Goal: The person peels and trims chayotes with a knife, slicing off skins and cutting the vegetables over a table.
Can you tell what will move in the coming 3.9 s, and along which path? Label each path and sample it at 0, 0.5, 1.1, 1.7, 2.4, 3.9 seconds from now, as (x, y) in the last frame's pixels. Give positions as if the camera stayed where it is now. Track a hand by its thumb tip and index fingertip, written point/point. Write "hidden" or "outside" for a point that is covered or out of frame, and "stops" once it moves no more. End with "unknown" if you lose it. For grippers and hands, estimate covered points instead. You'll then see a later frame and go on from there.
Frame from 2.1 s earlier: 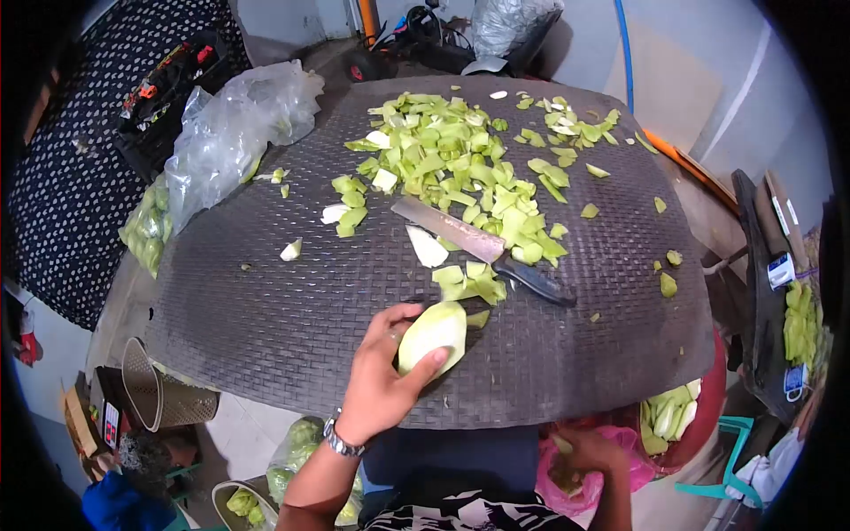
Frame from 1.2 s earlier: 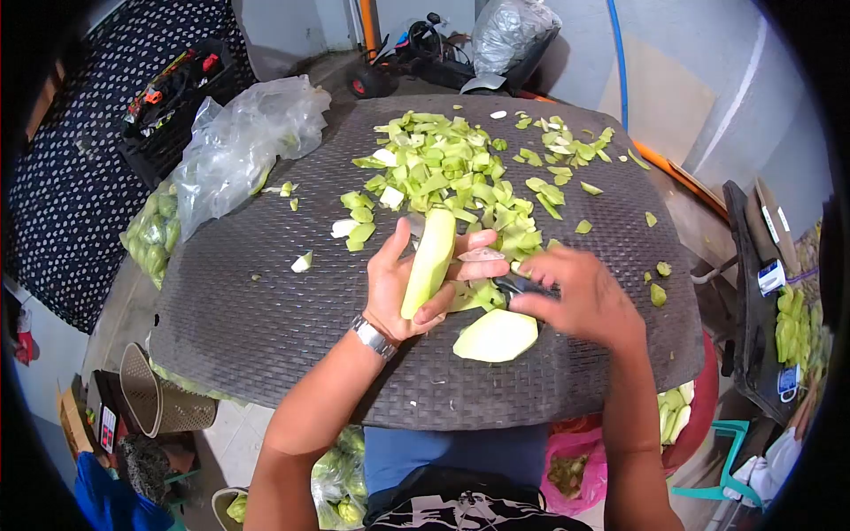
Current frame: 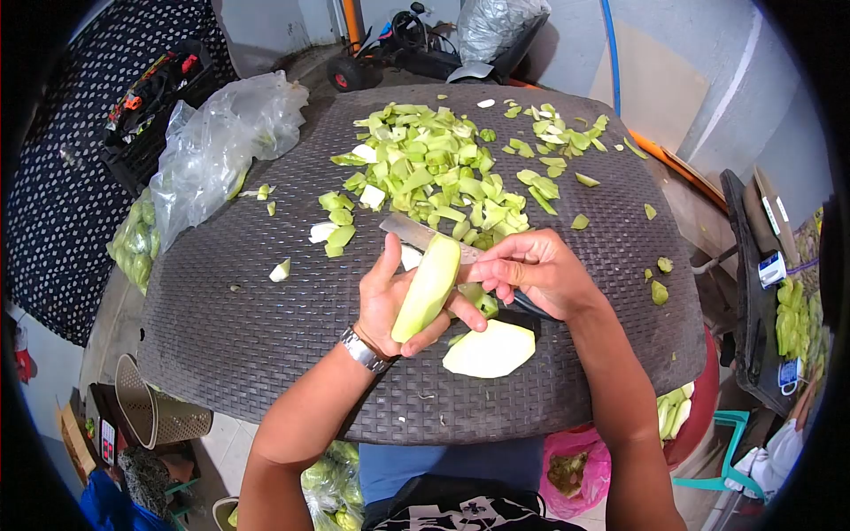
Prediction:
large knife with black handle: (470, 255) (470, 255) (470, 255) (470, 255) (470, 255) (513, 203)
peeled chayote half: (426, 287) (426, 289) (424, 290) (428, 285) (427, 286) (454, 285)
left hand: (371, 228)/(485, 272) (372, 230)/(485, 274) (374, 234)/(483, 278) (372, 230)/(481, 264) (383, 227)/(478, 258) (464, 298)/(464, 260)
right hand: (492, 267)/(476, 265) (492, 268)/(476, 268) (492, 268)/(479, 271) (493, 260)/(477, 260) (485, 265)/(479, 254) (509, 241)/(502, 232)

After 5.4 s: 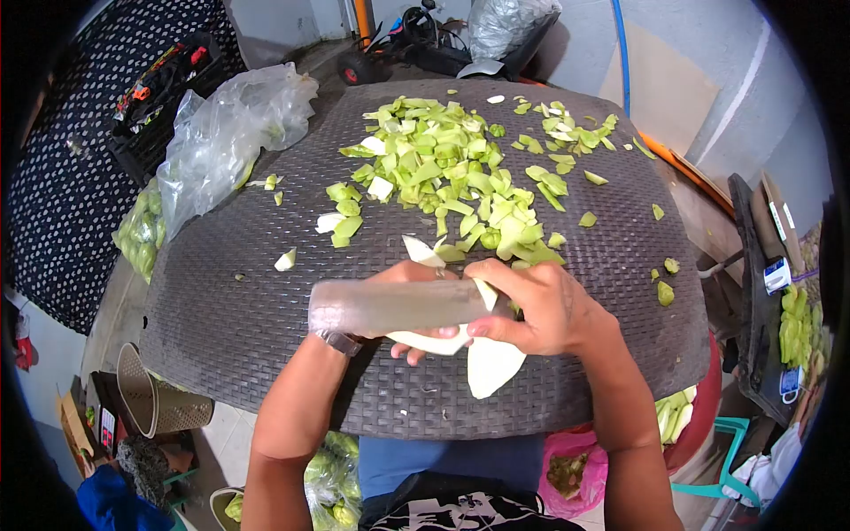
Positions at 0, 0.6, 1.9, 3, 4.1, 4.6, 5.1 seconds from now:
large knife with black handle: (445, 304) (442, 311) (526, 211) (503, 248) (486, 271) (465, 292) (463, 286)
peeled chayote half: (436, 336) (446, 278) (405, 255) (431, 240) (399, 225) (379, 225) (392, 228)
left hand: (454, 326)/(463, 311) (429, 281)/(466, 284) (391, 237)/(404, 202) (400, 202)/(445, 197) (358, 189)/(399, 181) (336, 184)/(379, 180) (347, 182)/(397, 179)
right hand: (470, 331)/(468, 266) (464, 342)/(466, 250) (531, 212)/(502, 231) (500, 248)/(495, 219) (485, 284)/(484, 225) (465, 315)/(457, 243) (469, 309)/(463, 234)

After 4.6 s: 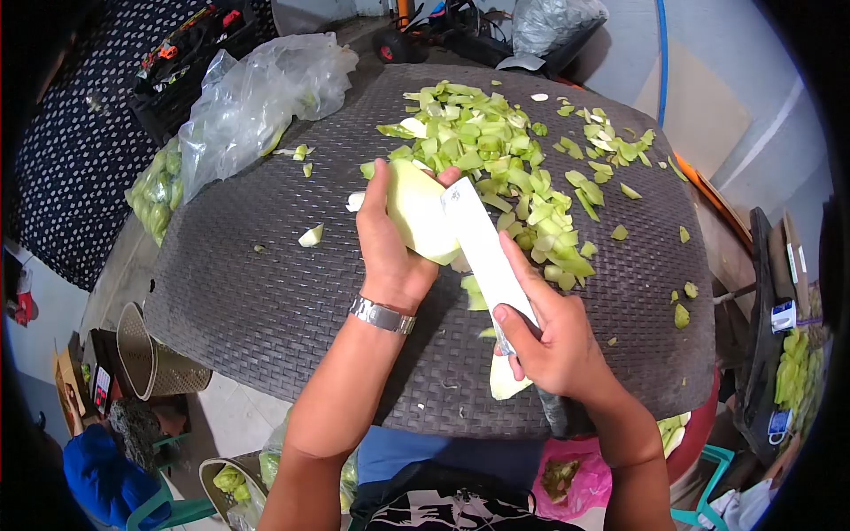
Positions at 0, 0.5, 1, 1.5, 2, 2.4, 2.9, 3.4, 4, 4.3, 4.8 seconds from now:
large knife with black handle: (507, 295) (507, 288) (506, 301) (502, 301) (497, 306) (499, 301) (496, 301) (491, 303) (489, 313) (485, 301) (492, 297)
left hand: (382, 164)/(427, 165) (395, 164)/(446, 167) (377, 160)/(421, 167) (388, 157)/(441, 170) (386, 159)/(438, 172) (403, 155)/(452, 174) (389, 158)/(442, 173) (392, 163)/(449, 178) (358, 171)/(418, 162) (346, 172)/(400, 166) (362, 180)/(415, 173)
right hand: (504, 317)/(504, 243) (509, 312)/(513, 235) (510, 330)/(511, 252) (507, 327)/(508, 249) (498, 331)/(496, 254) (501, 329)/(501, 252) (498, 329)/(497, 253) (488, 330)/(495, 253) (487, 342)/(485, 274) (486, 335)/(481, 275) (495, 320)/(489, 265)

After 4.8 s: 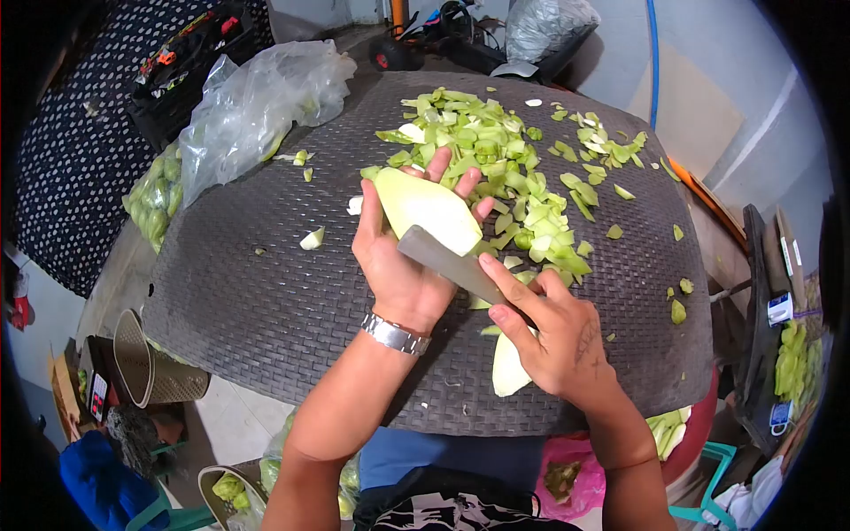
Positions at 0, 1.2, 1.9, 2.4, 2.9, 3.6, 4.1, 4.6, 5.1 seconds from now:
large knife with black handle: (494, 292) (501, 283) (530, 283) (514, 295) (509, 303) (570, 269) (564, 266) (560, 255) (570, 257)
peeled chayote half: (428, 211) (434, 223) (439, 218) (448, 226) (445, 225) (451, 222) (717, 399) hidden hidden
peeled chayote half: (510, 361) (510, 361) (510, 361) (510, 361) (510, 361) (510, 361) (510, 361) (510, 361) (568, 342)
left hand: (367, 180)/(418, 173) (378, 177)/(423, 186) (395, 163)/(441, 175) (401, 170)/(456, 184) (410, 169)/(450, 187) (430, 185)/(454, 184) (721, 410)/(718, 396) (694, 381)/(687, 357) (555, 365)/(548, 317)
right hand: (497, 315)/(490, 261) (505, 305)/(498, 263) (538, 303)/(528, 248) (519, 313)/(509, 261) (516, 301)/(493, 266) (562, 256)/(556, 237) (558, 249)/(555, 238) (555, 245)/(554, 230) (562, 254)/(559, 230)

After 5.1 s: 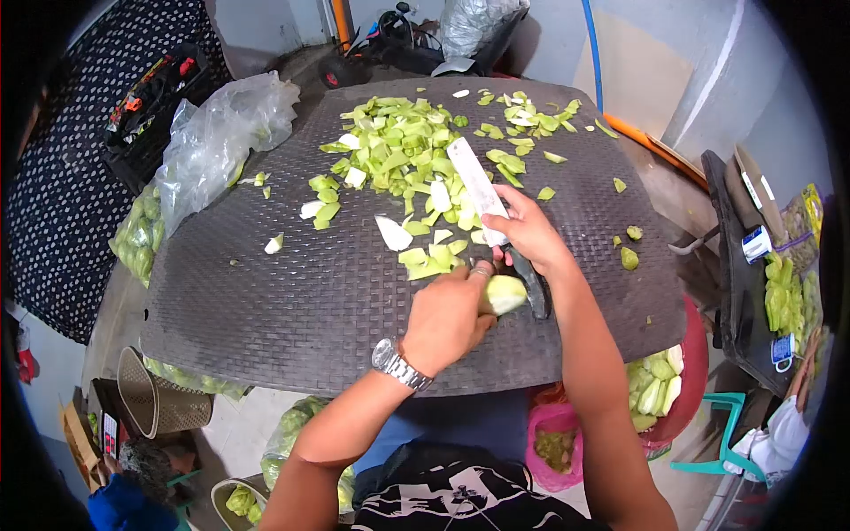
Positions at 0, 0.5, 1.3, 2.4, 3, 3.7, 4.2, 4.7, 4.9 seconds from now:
large knife with black handle: (494, 220) (493, 203) (442, 248) (478, 227) (483, 224) (445, 319) (446, 315) (456, 301) (454, 304)
peeled chayote half: (499, 295) (493, 290) (422, 232) (402, 247) (361, 207) (378, 221) (388, 227) (396, 236) (398, 237)
left hand: (494, 319)/(476, 275) (504, 296)/(495, 268) (417, 233)/(435, 217) (409, 259)/(400, 233) (336, 180)/(377, 180) (338, 188)/(394, 191) (354, 191)/(412, 203) (381, 191)/(427, 215) (381, 191)/(427, 215)
right hand: (482, 218)/(481, 198) (483, 221)/(485, 196) (423, 279)/(440, 190) (487, 219)/(502, 206) (482, 203)/(461, 231) (439, 335)/(453, 275) (440, 329)/(449, 269) (458, 325)/(458, 262) (453, 328)/(456, 268)

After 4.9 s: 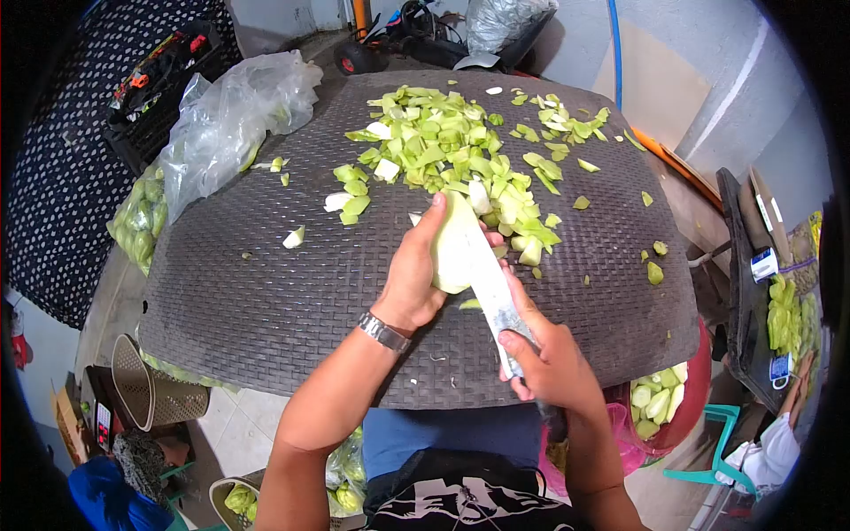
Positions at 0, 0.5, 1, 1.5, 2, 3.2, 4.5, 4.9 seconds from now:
large knife with black handle: (503, 316) (474, 321) (471, 319) (460, 321) (466, 311) (503, 284) (524, 231) (519, 234)
peeled chayote half: (453, 243) (432, 228) (421, 223) (412, 221) (426, 225) (426, 232) hidden hidden
left hand: (436, 191)/(481, 221) (391, 192)/(451, 201) (366, 192)/(429, 186) (361, 194)/(417, 187) (375, 200)/(430, 191) (388, 196)/(423, 196) (649, 241)/(671, 286) (451, 244)/(554, 278)
right hand: (502, 342)/(506, 279) (469, 332)/(484, 272) (470, 348)/(472, 292) (460, 346)/(457, 296) (464, 337)/(464, 286) (511, 307)/(505, 279) (533, 209)/(507, 223) (525, 209)/(499, 223)

